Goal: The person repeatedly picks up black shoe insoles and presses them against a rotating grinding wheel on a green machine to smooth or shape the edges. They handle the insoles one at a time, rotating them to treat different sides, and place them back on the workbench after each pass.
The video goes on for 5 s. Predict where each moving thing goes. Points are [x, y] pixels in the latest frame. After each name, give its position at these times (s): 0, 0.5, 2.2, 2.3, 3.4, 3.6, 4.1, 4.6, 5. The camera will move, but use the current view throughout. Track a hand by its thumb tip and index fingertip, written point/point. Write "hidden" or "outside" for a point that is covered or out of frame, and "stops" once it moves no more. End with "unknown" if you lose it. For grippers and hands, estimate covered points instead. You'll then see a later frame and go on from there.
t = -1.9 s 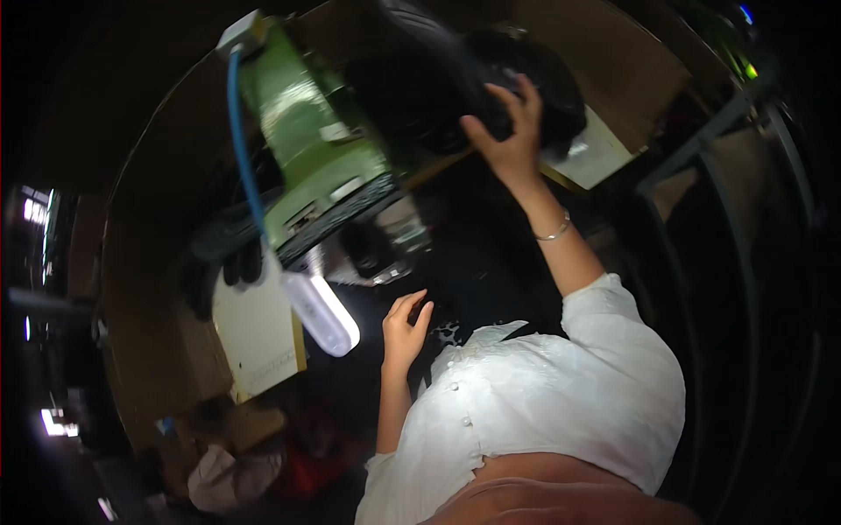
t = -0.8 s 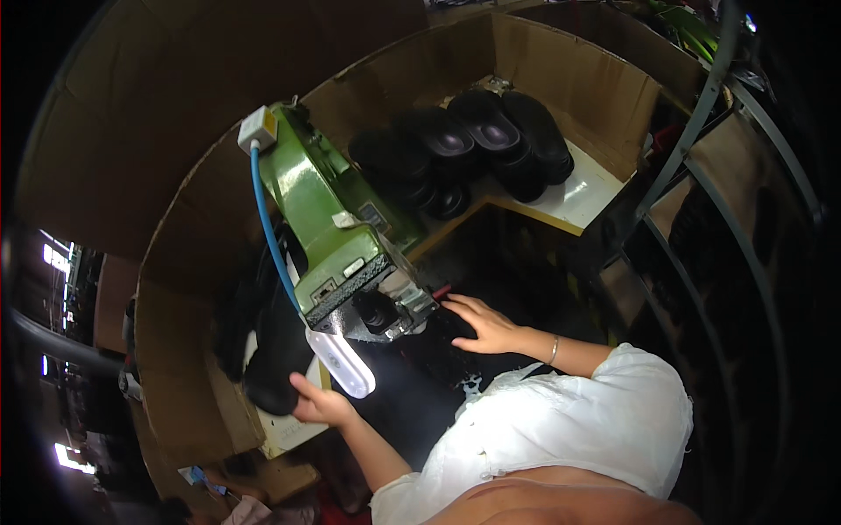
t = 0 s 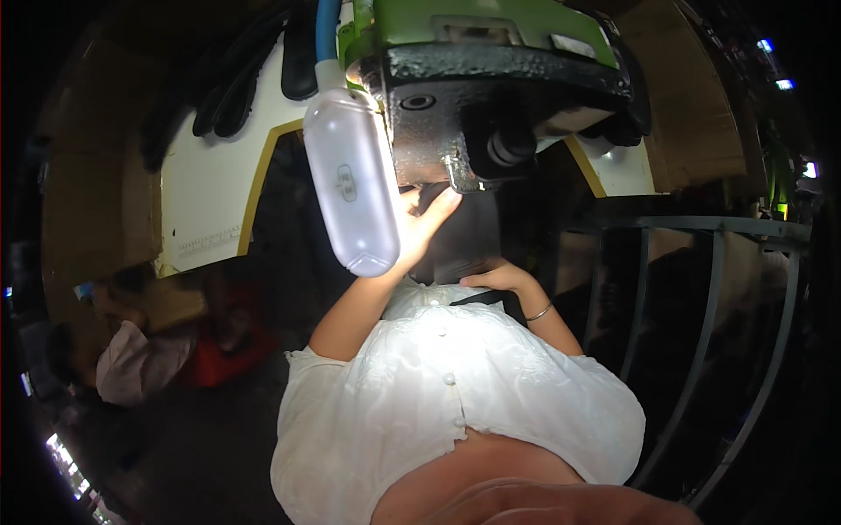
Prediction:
black shoe insole: [463, 234] [456, 219] [394, 238] [388, 241] [423, 221] [393, 244] [497, 204] [590, 49] hidden
black shoe insole: [302, 55] [302, 55] [302, 55] [302, 55] [302, 55] [302, 55] [294, 50] [288, 47] [283, 44]
left hand: [446, 197]/[447, 203] [372, 221]/[372, 199] [313, 258]/[314, 238] [302, 259]/[302, 239] [386, 211]/[363, 210] [359, 228]/[340, 226] [418, 242]/[412, 227] [363, 176]/[355, 163] [325, 82]/[295, 69]
right hand: [466, 283]/[463, 254] [573, 195]/[558, 160] [522, 160]/[502, 141] [511, 169]/[490, 148] [511, 181]/[487, 167] [469, 202]/[459, 170] [574, 153]/[572, 139] [626, 104]/[630, 89] [555, 143]/[550, 128]

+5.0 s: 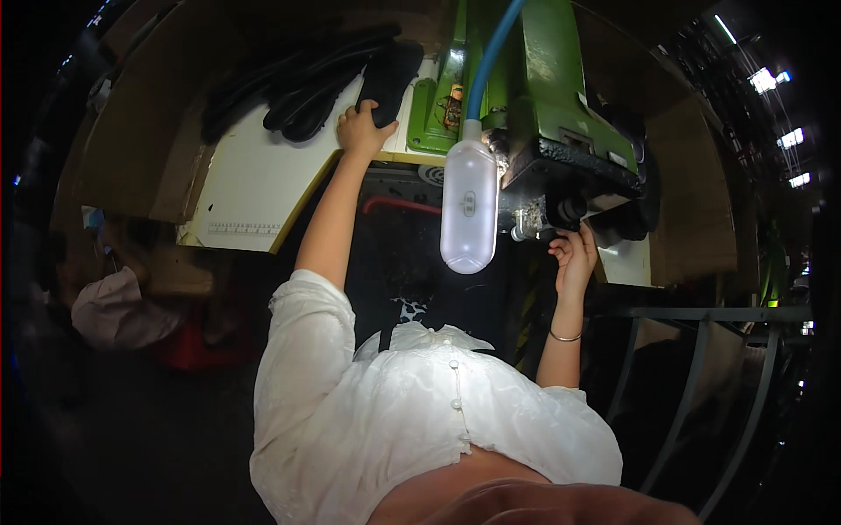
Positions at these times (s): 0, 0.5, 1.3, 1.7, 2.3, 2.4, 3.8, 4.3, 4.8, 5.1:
black shoe insole: [388, 81] [381, 243] [523, 263] [467, 273] [491, 281] [488, 282] [470, 286] [490, 271] [487, 273] [453, 275]
left hand: [396, 126]/[374, 105] [347, 300]/[336, 277] [443, 255]/[448, 257] [372, 283]/[375, 280] [484, 261]/[479, 255] [481, 257]/[475, 255] [444, 310]/[443, 292] [412, 267]/[419, 253] [396, 255]/[410, 254] [387, 293]/[391, 286]
right hand: [575, 230]/[573, 217] [509, 246]/[491, 246] [610, 269]/[603, 253] [521, 266]/[512, 254] [489, 261]/[480, 249] [488, 281]/[478, 267] [456, 251]/[452, 240] [550, 282]/[551, 265] [568, 259]/[572, 242] [505, 252]/[516, 234]

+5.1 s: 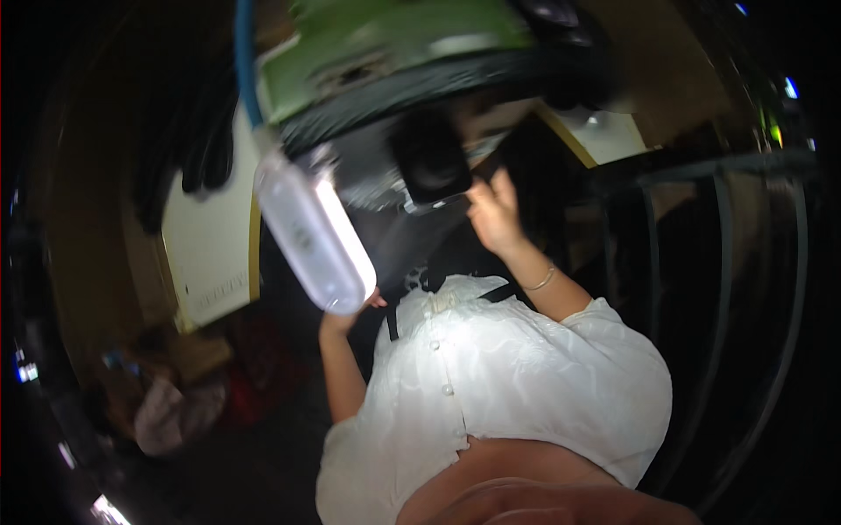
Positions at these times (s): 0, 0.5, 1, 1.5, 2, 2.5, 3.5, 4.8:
black shoe insole: [418, 236] outside outside stops
black shoe insole: hidden hidden [207, 119] [213, 163] [190, 262] [370, 284] [405, 248] [481, 219]
left hand: [371, 280]/[373, 269] [420, 238]/[415, 217] [230, 167]/[190, 163] [222, 237]/[204, 240] [185, 306]/[180, 335] [349, 314]/[309, 303] [330, 270]/[345, 270] [387, 265]/[394, 246]
right hand: [459, 187]/[465, 157] [455, 72]/[498, 30] [516, 138]/[515, 114] [520, 134]/[519, 117] [462, 154]/[458, 140] [440, 215]/[436, 214] [495, 195]/[476, 189] [564, 143]/[550, 131]

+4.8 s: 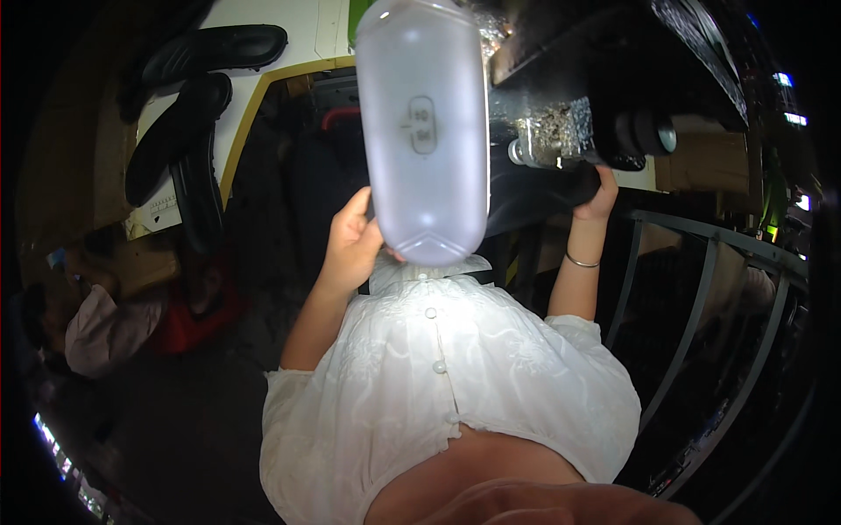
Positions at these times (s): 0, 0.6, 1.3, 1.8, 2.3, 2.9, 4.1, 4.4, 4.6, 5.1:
black shoe insole: [497, 197] [396, 199] [483, 191] [421, 193] [467, 203] [602, 141] [656, 99] stops
left hand: [388, 211]/[399, 194] [324, 222]/[330, 215] [444, 172]/[421, 154] [373, 202]/[362, 193] [462, 179]/[452, 166] [392, 179]/[402, 182] [351, 181]/[356, 181] unknown
right hand: [597, 158]/[587, 141] [464, 169]/[450, 146] [576, 142]/[560, 127] [446, 166]/[444, 136] [477, 169]/[503, 113] [678, 174]/[677, 162] [616, 129]/[618, 128] [625, 135]/[628, 134] [635, 132]/[639, 130] [606, 129]/[609, 127]

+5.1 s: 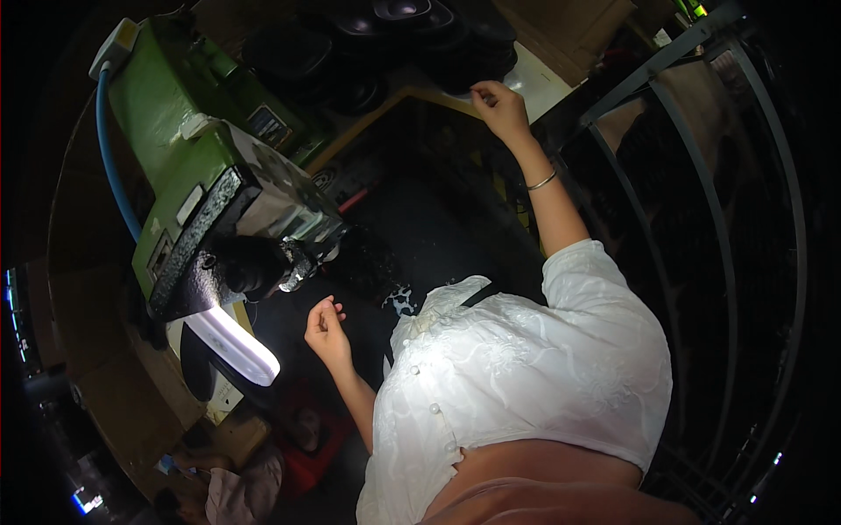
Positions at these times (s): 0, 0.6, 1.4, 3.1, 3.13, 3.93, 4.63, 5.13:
black shoe insole: hidden hidden [213, 371] [353, 304] [356, 304] [418, 229] [343, 311] [307, 317]
right hand: [475, 90]/[478, 86] [483, 74]/[485, 71] [478, 88]/[482, 88] [387, 230]/[372, 220] [379, 233]/[364, 221] [481, 121]/[466, 113] [367, 247]/[343, 229] [393, 282]/[382, 264]

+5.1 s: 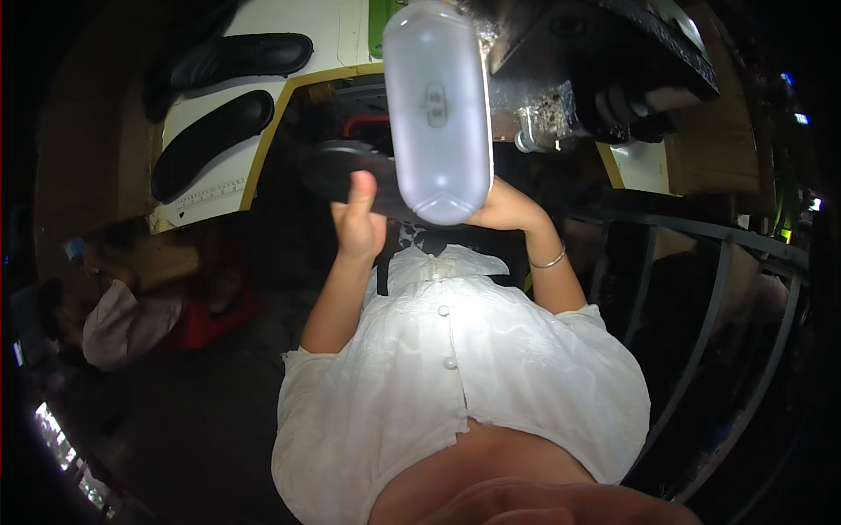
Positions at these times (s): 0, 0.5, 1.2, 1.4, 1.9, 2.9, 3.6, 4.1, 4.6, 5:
black shoe insole: [388, 181] [485, 201] [463, 203] [433, 189] [508, 159] hidden hidden hidden hidden hidden
black shoe insole: [210, 139] [210, 139] [210, 139] [210, 139] [210, 139] [200, 149] [477, 194] [570, 171] [415, 198] [467, 206]
left hand: [356, 176]/[372, 158] [469, 164]/[467, 171] [369, 203]/[392, 191] [341, 210]/[353, 192] [432, 205]/[438, 180] [266, 139]/[227, 114] [426, 195]/[449, 186] [489, 160]/[491, 174] [311, 198]/[325, 192] [429, 239]/[429, 221]
right hand: [449, 212]/[449, 189] [484, 251]/[480, 231] [560, 152]/[554, 134] [531, 169]/[530, 144] [518, 177]/[530, 129] [485, 152]/[495, 132] [525, 166]/[510, 155] [653, 158]/[636, 136] [515, 181]/[497, 160] [470, 176]/[462, 170]

